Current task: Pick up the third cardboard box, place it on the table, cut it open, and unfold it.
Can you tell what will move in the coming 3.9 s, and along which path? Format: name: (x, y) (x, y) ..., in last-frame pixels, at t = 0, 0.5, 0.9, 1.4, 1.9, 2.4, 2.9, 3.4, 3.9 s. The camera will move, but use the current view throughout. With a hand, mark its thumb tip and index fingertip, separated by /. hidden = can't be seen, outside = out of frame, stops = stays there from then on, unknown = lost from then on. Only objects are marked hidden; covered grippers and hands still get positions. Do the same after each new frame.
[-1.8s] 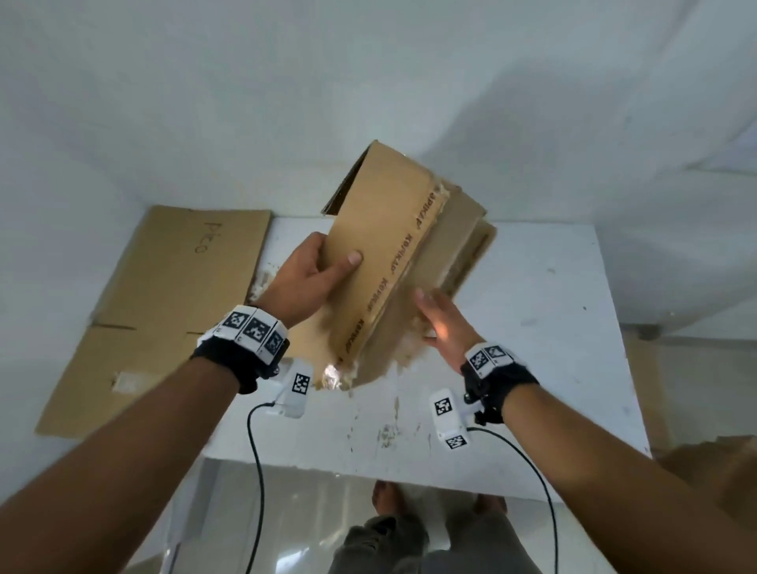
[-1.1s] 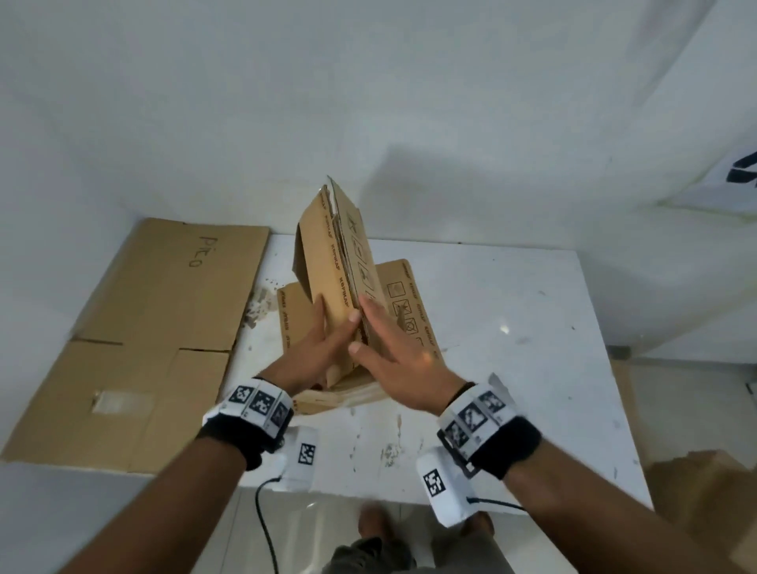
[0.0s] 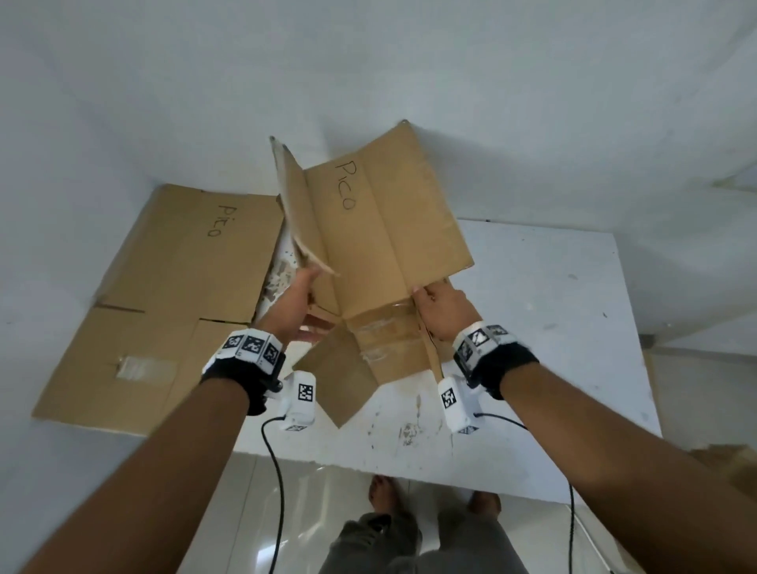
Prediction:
brown cardboard box with printed tape: (369, 272) (360, 273) (370, 337) (369, 331) (365, 319) (373, 328) (379, 309) (176, 285) (143, 295)
left hand: (317, 262)/(333, 281) (301, 288)/(313, 308) (319, 367)/(288, 366) (366, 310)/(348, 255) (376, 384)/(343, 349) (376, 430)/(322, 394) (330, 393)/(324, 386) (124, 368)/(71, 333) (181, 403)/(162, 385)
right hand: (416, 282)/(421, 305) (437, 310)/(426, 298) (443, 338)/(461, 321) (378, 335)/(400, 293) (388, 375)/(404, 334) (411, 374)/(441, 343) (437, 314)/(443, 315) (264, 290)/(278, 282) (260, 338)/(268, 334)

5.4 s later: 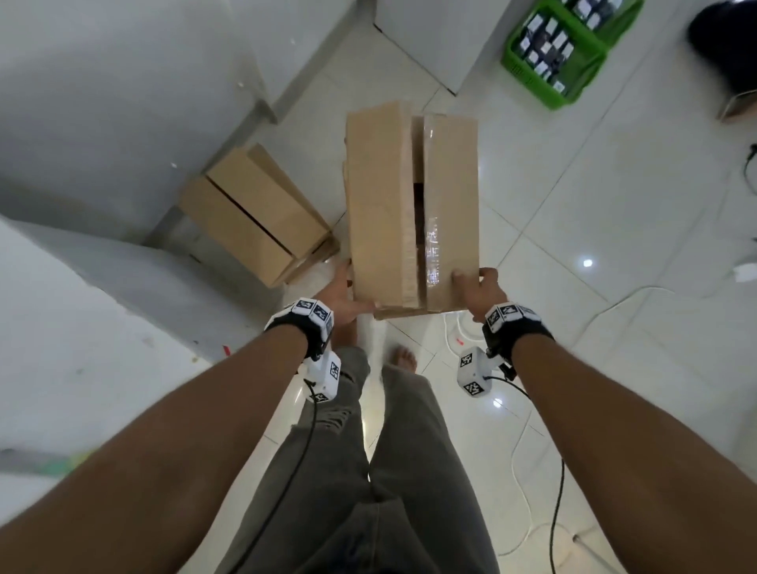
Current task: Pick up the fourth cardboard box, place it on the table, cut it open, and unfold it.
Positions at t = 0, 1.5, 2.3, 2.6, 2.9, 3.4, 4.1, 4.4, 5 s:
brown cardboard box with white, red-printed inside: (413, 211) outside outside outside outside outside outside outside outside
utility knife with green slider: (41, 463) (31, 459) outside outside outside outside outside outside outside
left hand: (383, 305)/(347, 258) outside outside outside outside outside outside outside outside
right hand: (458, 269)/(480, 273) (32, 498)/(41, 449) outside outside outside outside outside outside outside

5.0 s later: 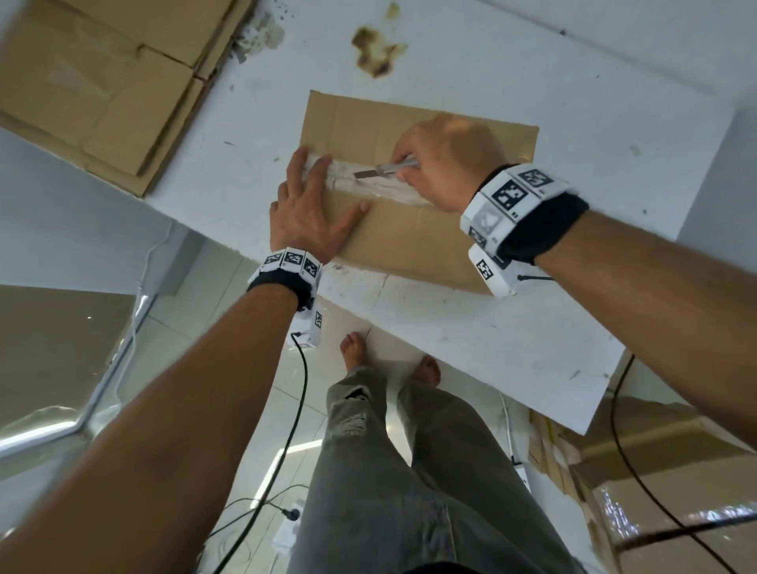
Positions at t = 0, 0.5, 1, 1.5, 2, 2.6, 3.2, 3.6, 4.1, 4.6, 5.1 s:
brown cardboard box with white, red-printed inside: (414, 192) (410, 194) (409, 193) (411, 194) (411, 191) (413, 193) (416, 146) (412, 161) (404, 185) (410, 142) (405, 146)
utility knife with green slider: (396, 168) (432, 181) (429, 188) (480, 191) (548, 208) (572, 220) (558, 168) (537, 190) (546, 230) (585, 171) (567, 162)
left hand: (367, 199)/(326, 162) (370, 205)/(363, 178) (375, 207)/(367, 187) (396, 211)/(391, 195) (441, 210)/(430, 203) (470, 209)/(441, 209) (419, 108)/(396, 147) (434, 133)/(406, 167) (485, 206)/(458, 215) (435, 80)/(422, 113) (433, 75)/(423, 108)
right hand: (397, 167)/(398, 161) (436, 176)/(433, 173) (425, 185)/(434, 187) (478, 188)/(476, 188) (554, 207)/(548, 205) (589, 217)/(579, 215) (578, 179)/(576, 189) (552, 199)/(557, 207) (554, 234)/(546, 233) (575, 191)/(592, 181) (544, 175)/(571, 163)

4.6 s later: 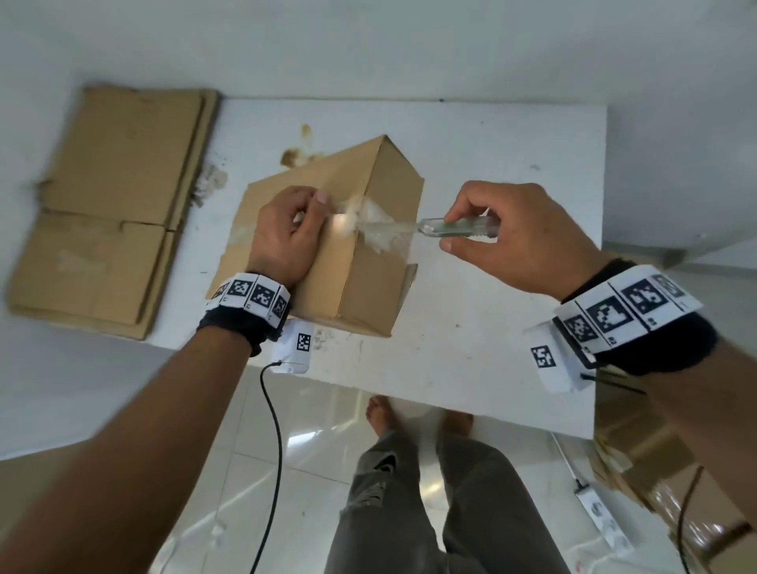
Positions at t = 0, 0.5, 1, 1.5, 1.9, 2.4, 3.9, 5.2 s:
brown cardboard box with white, red-printed inside: (322, 239) (318, 245) (336, 260) (343, 266) (340, 263) (340, 260) (342, 283) (369, 311)
utility knife with green slider: (444, 227) (424, 227) (477, 244) (467, 286) (475, 278) (472, 282) (392, 208) (441, 202)
left hand: (321, 193)/(325, 215) (316, 192)/(324, 212) (382, 236)/(379, 263) (404, 278)/(384, 230) (404, 274)/(387, 237) (399, 259)/(385, 232) (325, 284)/(258, 312) (366, 312)/(330, 237)
right hand: (443, 244)/(453, 232) (410, 242)/(428, 227) (476, 247)/(490, 251) (470, 278)/(468, 288) (478, 271)/(478, 281) (477, 273)/(476, 285) (396, 221)/(408, 217) (445, 201)/(459, 200)

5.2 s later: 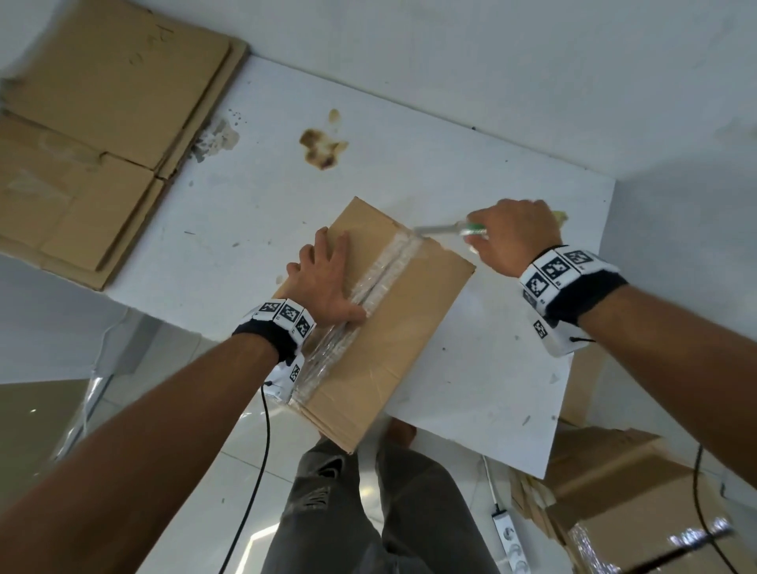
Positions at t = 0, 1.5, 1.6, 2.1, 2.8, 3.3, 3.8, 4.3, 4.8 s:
brown cardboard box with white, red-printed inside: (367, 317) (300, 276) (300, 276) (300, 273) (296, 244) (312, 251) (319, 268) (318, 265) (323, 296)
utility knife with green slider: (466, 230) (457, 311) (450, 311) (454, 314) (433, 271) (430, 268) (435, 294) (488, 275) (459, 293)
left hand: (364, 318)/(344, 234) (347, 287)/(340, 258) (370, 300)/(353, 281) (359, 279)/(344, 285) (302, 214)/(293, 227) (346, 244)/(336, 249) (410, 322)/(364, 277) (410, 313)/(364, 266) (338, 408)/(339, 373)
right hand: (471, 230)/(482, 233) (459, 302)/(456, 312) (455, 309)/(452, 315) (442, 323)/(447, 314) (419, 280)/(425, 270) (416, 272)/(426, 266) (429, 299)/(442, 298) (485, 278)/(490, 269) (468, 312)/(479, 295)

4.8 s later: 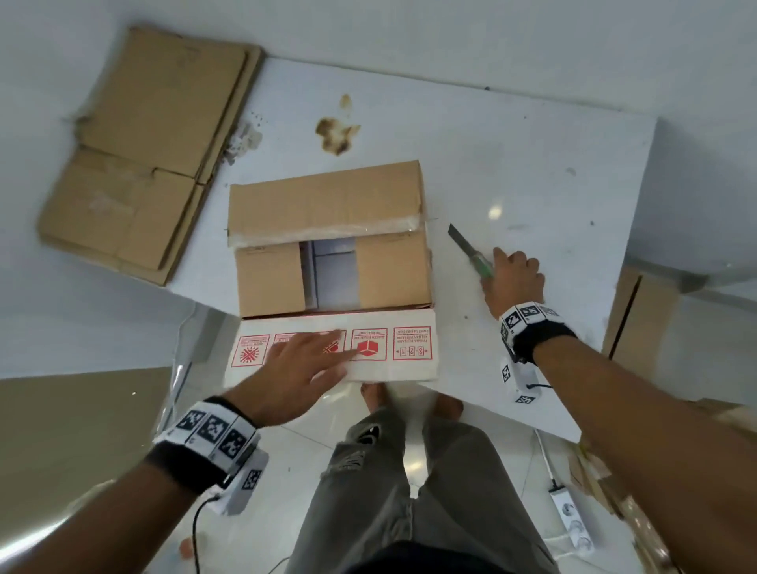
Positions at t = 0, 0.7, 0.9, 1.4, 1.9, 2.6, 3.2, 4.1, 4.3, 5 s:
brown cardboard box with white, red-printed inside: (331, 270) (354, 193) (348, 150) (285, 134) (190, 137) (248, 142) (285, 190) (296, 205) (291, 202) (297, 204)
utility knife with green slider: (478, 260) (462, 253) stops
left hand: (349, 369)/(355, 341) (372, 219)/(334, 205) (327, 150)/(299, 153) (261, 155)/(253, 156) (181, 143)/(198, 123) (250, 103)/(245, 93) (245, 186)/(236, 211) (293, 284)/(285, 240) (267, 279)/(262, 248) (245, 251)/(227, 248)
right hand: (488, 278)/(499, 261) (404, 263)/(442, 240) (356, 203)/(386, 203) (329, 127)/(339, 92) (195, 133)/(223, 117) (232, 184)/(302, 164) (331, 193)/(349, 223) (297, 186)/(315, 141) (285, 266)/(319, 228) (338, 198)/(375, 207)

